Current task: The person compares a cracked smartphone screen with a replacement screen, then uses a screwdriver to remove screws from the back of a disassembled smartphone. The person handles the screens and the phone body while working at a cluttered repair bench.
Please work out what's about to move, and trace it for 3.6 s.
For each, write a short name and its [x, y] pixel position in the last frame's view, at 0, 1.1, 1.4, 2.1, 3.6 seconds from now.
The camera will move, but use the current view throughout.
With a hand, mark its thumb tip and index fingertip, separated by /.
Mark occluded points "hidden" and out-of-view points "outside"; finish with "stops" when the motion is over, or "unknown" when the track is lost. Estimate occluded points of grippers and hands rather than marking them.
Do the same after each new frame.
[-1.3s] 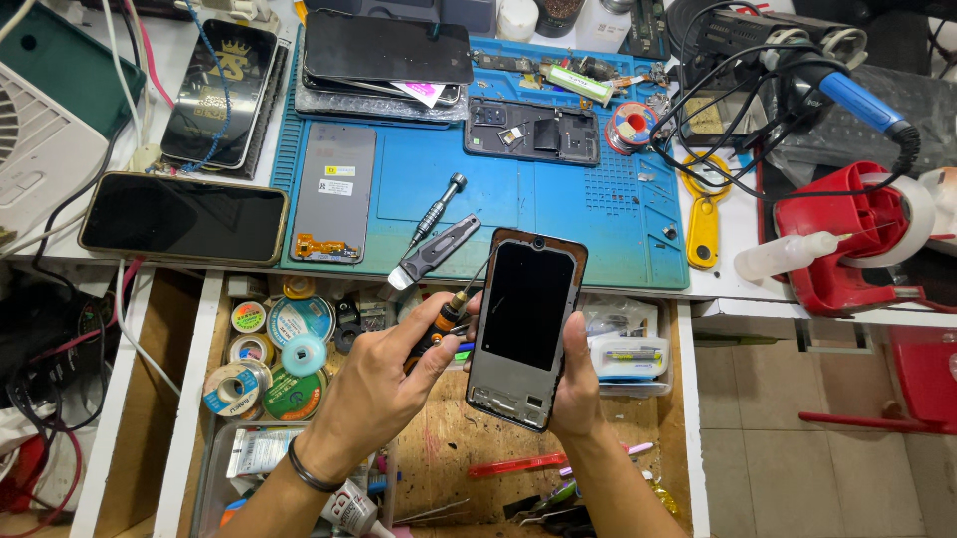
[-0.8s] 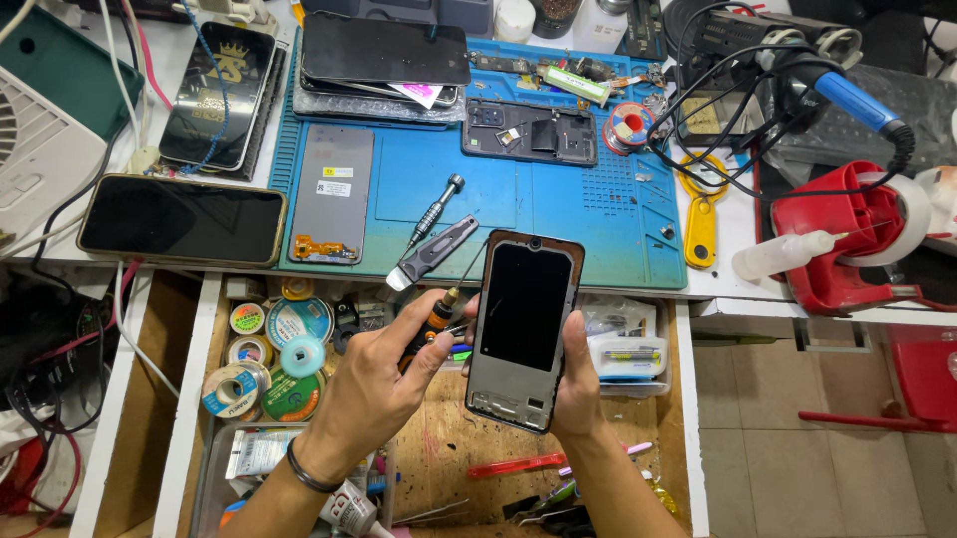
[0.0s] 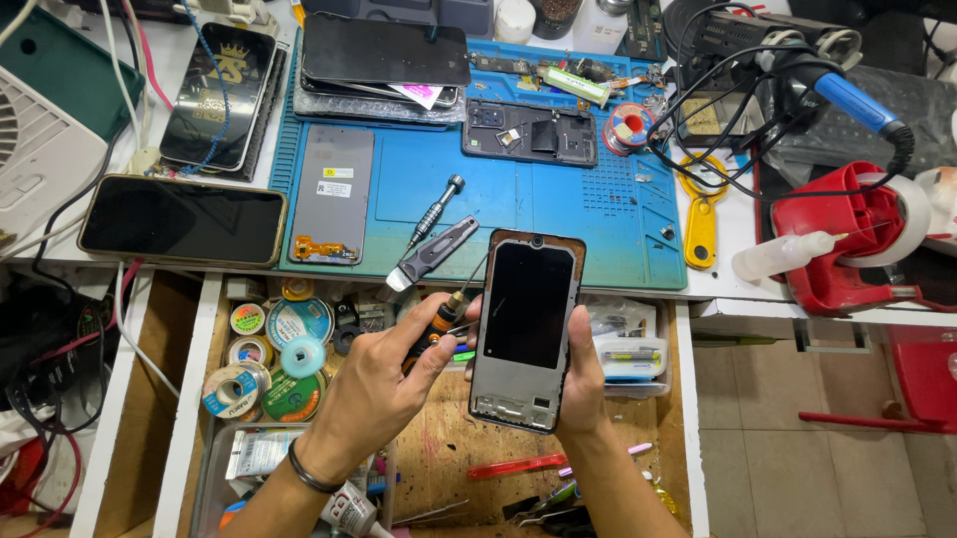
disassembled smartphone frame: [526, 330] [519, 333] [531, 326] [562, 311] [535, 320]
black and orange screwdriver: [444, 318] [436, 315] [437, 313] [464, 335] [455, 325]
left hand: [449, 345]/[446, 296] [443, 342]/[439, 291] [442, 341]/[440, 290] [467, 362]/[472, 315] [459, 349]/[463, 304]
right hand: [581, 309]/[494, 280] [570, 312]/[488, 286] [584, 304]/[496, 280] [617, 309]/[533, 265] [588, 326]/[514, 271]

